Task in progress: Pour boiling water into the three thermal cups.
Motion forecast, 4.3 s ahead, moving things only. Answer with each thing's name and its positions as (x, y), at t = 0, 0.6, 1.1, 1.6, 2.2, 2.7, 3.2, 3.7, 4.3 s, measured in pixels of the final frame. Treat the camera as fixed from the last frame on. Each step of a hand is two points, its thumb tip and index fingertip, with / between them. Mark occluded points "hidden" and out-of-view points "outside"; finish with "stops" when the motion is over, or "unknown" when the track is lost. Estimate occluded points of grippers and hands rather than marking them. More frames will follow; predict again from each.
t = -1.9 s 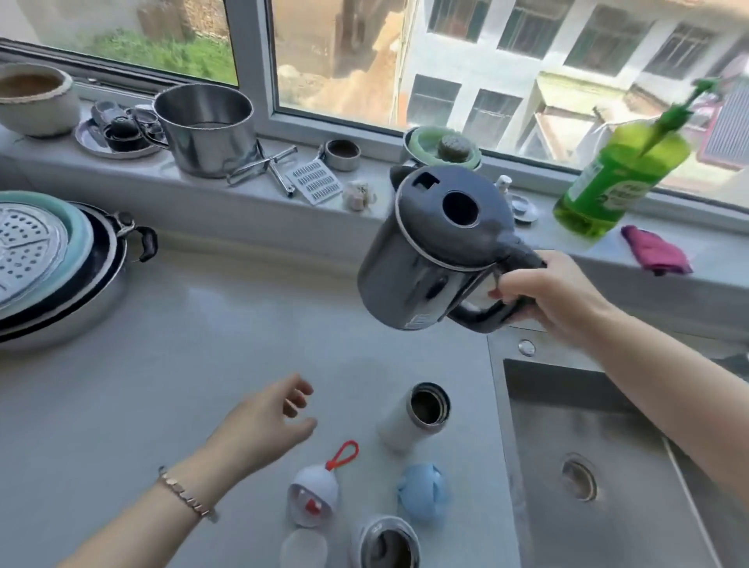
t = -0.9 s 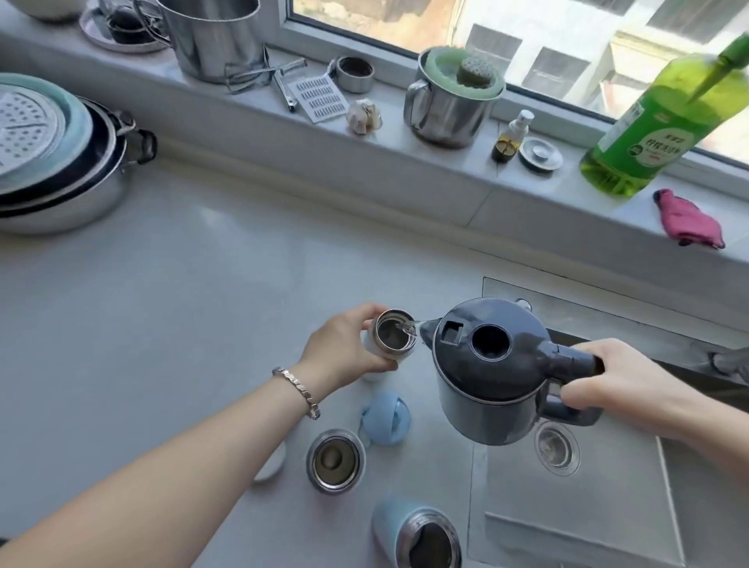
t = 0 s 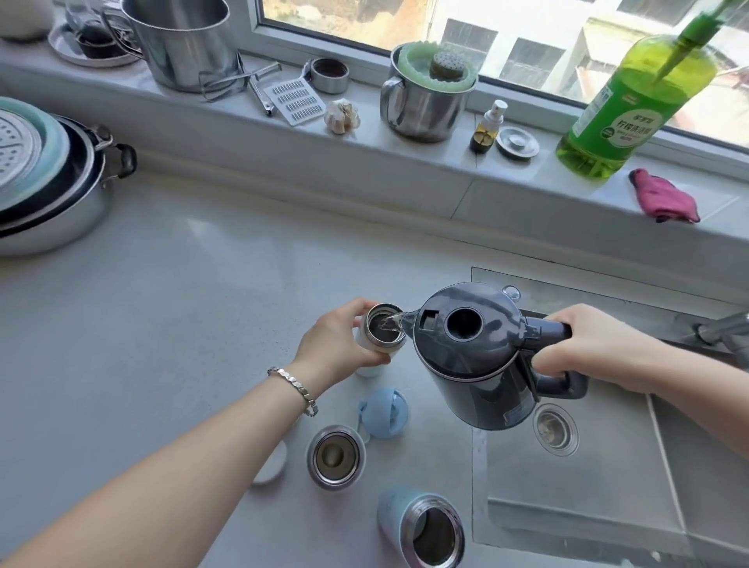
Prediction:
black electric kettle: (477, 354) (479, 352) (480, 358) (481, 358) (481, 359) (487, 361) (487, 360) stops
right hand: (551, 372)/(563, 357) (552, 370)/(567, 354) (539, 374)/(560, 363) (501, 351)/(566, 363) (504, 348)/(557, 361) (505, 345)/(576, 353) (502, 341)/(565, 353) (499, 342)/(567, 347) (500, 336)/(571, 350)

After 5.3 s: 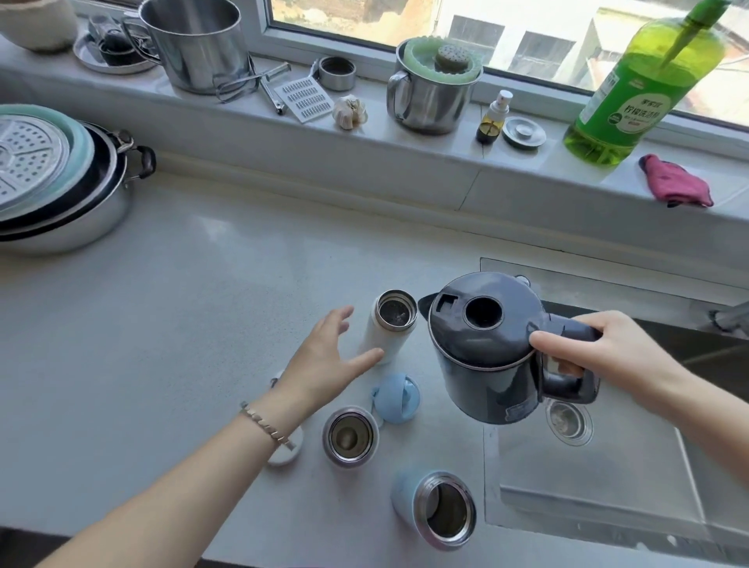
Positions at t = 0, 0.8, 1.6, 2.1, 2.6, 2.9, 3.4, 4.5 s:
black electric kettle: (487, 345) (475, 425) (462, 406) (466, 414) stops
short pale pink thermal cup: (350, 437) (361, 425) (355, 402) stops
left hand: (381, 354)/(355, 303) (379, 447)/(359, 394) (368, 427)/(353, 376) (362, 430)/(348, 377) stops
right hand: (518, 347)/(573, 365) (503, 430)/(562, 421) (461, 405)/(527, 394) (464, 405)/(534, 398) (458, 407)/(525, 400) (455, 408)/(526, 396) stops

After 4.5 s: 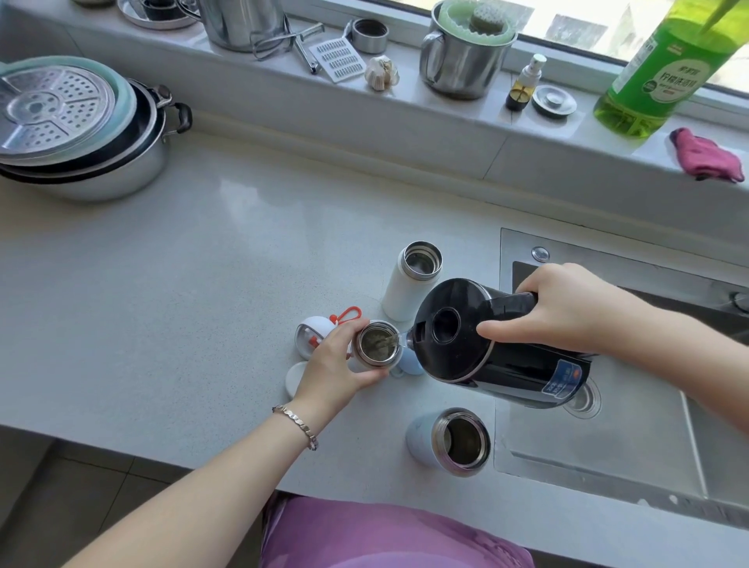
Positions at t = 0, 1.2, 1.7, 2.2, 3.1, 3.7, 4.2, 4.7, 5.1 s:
black electric kettle: (494, 343) (586, 378) (584, 390) (595, 391) (602, 392) (598, 394) stops
light blue thermal cup: (448, 440) (429, 380) stops
left hand: (384, 369)/(371, 318) (449, 407)/(431, 340) (443, 411)/(426, 352) stops
right hand: (476, 331)/(545, 323) (593, 374)/(654, 378) (556, 379)/(629, 369) (554, 374)/(629, 366) (544, 365)/(627, 358) (534, 369)/(608, 355) (530, 365)/(609, 355) (528, 365)/(609, 355) (525, 363)/(602, 348)

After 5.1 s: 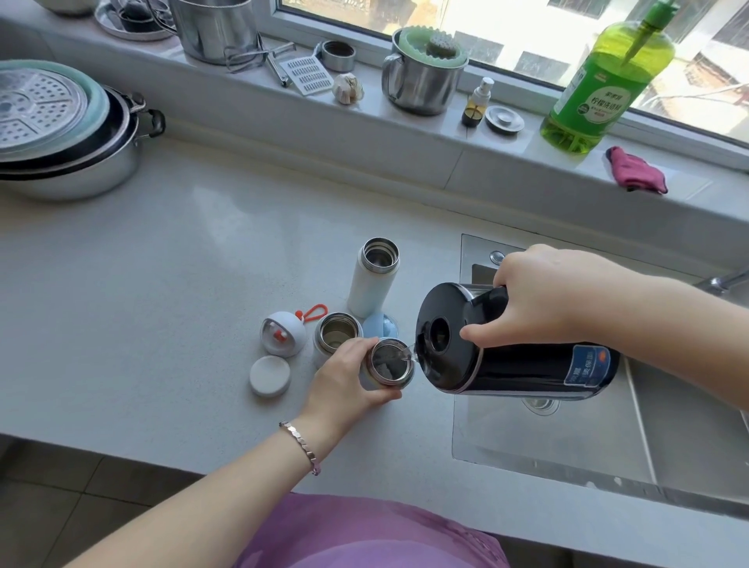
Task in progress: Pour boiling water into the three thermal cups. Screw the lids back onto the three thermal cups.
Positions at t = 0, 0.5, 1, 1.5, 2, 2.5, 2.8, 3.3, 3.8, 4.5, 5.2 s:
black electric kettle: (509, 348) (502, 351) (495, 353) (489, 351) (472, 258) (320, 173) (296, 182) stops
blue domed lid with loop: (379, 326) (379, 326) (379, 326) (379, 326) (379, 326) (379, 326) (379, 326) (379, 326) (416, 316) (424, 353) (405, 356)
left hand: (400, 393)/(381, 340) (401, 394)/(383, 339) (401, 393)/(384, 340) (400, 391)/(383, 339) (343, 293)/(334, 287) (277, 264)/(277, 264) (282, 266)/(282, 264) (301, 290)/(303, 288) (330, 282)/(333, 275) (359, 383)/(372, 326) (416, 383)/(419, 322)
right hand: (457, 331)/(521, 316) (442, 333)/(500, 307) (430, 332)/(480, 302) (489, 342)/(548, 343) (497, 244)/(511, 276) (338, 155)/(344, 174) (315, 169)/(321, 189) (386, 332)/(397, 305) (403, 333)/(416, 297) (437, 382)/(392, 338) (391, 384)/(407, 306)

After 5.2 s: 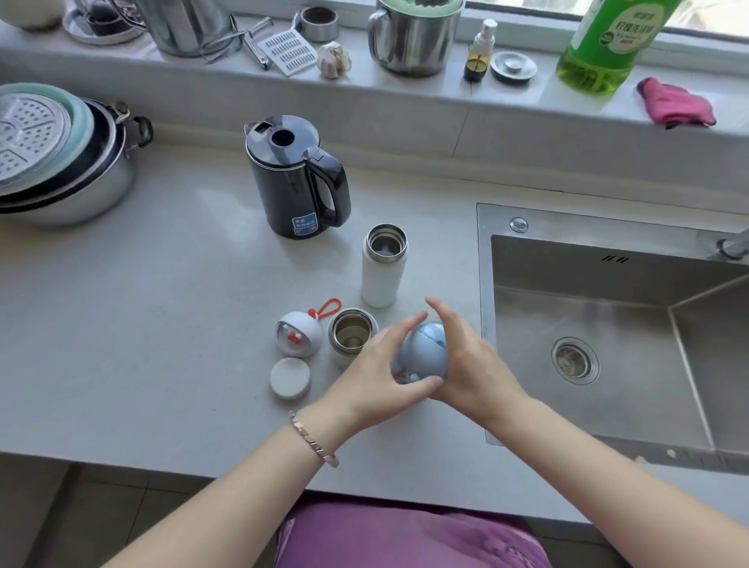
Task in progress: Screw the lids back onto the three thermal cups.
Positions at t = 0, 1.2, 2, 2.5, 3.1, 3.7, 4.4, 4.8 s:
light blue thermal cup: (415, 369) (449, 377) (459, 367) (473, 397) (448, 400) (434, 317) stops
blue domed lid with loop: (424, 353) (477, 312) (478, 326) (472, 335) (466, 329) (447, 291) (443, 302) (443, 302)
white domed lid with red loop: (298, 333) (298, 333) (298, 333) (298, 333) (298, 333) (306, 326) (294, 315) (305, 312)
left hand: (439, 379)/(435, 314) (493, 355)/(490, 265) (492, 358)/(492, 277) (458, 363)/(494, 316) (488, 332)/(476, 304) (313, 321)/(317, 304) (310, 327)/(282, 295) (325, 325)/(311, 283)
right hand: (413, 381)/(420, 297) (418, 381)/(453, 310) (430, 375)/(456, 316) (432, 388)/(456, 337) (423, 398)/(435, 344) (410, 332)/(438, 288) (346, 389)/(383, 329) (333, 371)/(354, 322)

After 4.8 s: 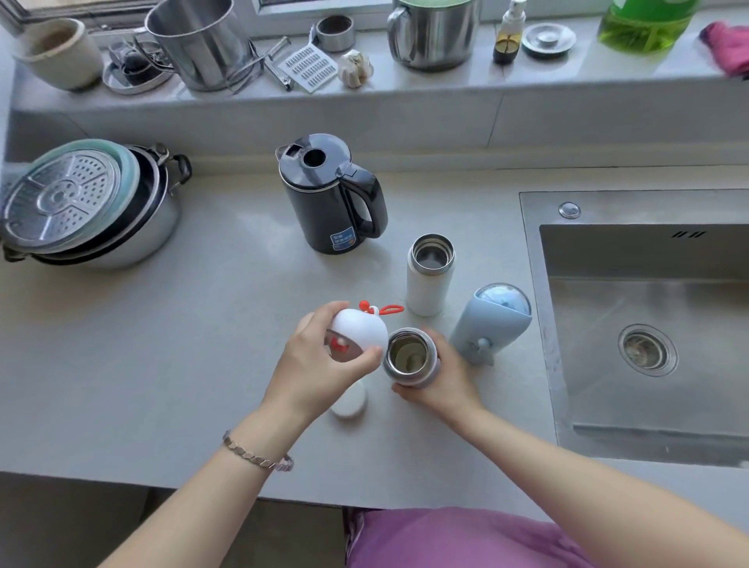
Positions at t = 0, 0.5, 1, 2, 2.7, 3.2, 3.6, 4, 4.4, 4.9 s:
short pale pink thermal cup: (412, 358) (471, 371) (457, 380) (448, 386) hidden hidden hidden (431, 400) (392, 408) (410, 363)
white domed lid with red loop: (357, 335) (471, 329) (450, 341) (434, 352) (442, 333) (445, 380) (448, 378) (423, 363) (378, 385) (413, 340)
left hand: (380, 349)/(362, 309) (483, 358)/(455, 266) (468, 352)/(417, 286) (453, 388)/(420, 305) (469, 330)/(424, 297) (433, 395)/(459, 323) (426, 396)/(466, 364) (447, 378)/(433, 306) (389, 412)/(417, 353) (360, 405)/(350, 371)
right hand: (390, 391)/(407, 339) (420, 385)/(432, 324) (402, 384)/(415, 316) (396, 393)/(404, 316) (382, 376)/(393, 314) (411, 399)/(412, 342) (407, 399)/(414, 329) (397, 405)/(394, 337) (392, 430)/(374, 371) (381, 383)/(421, 324)

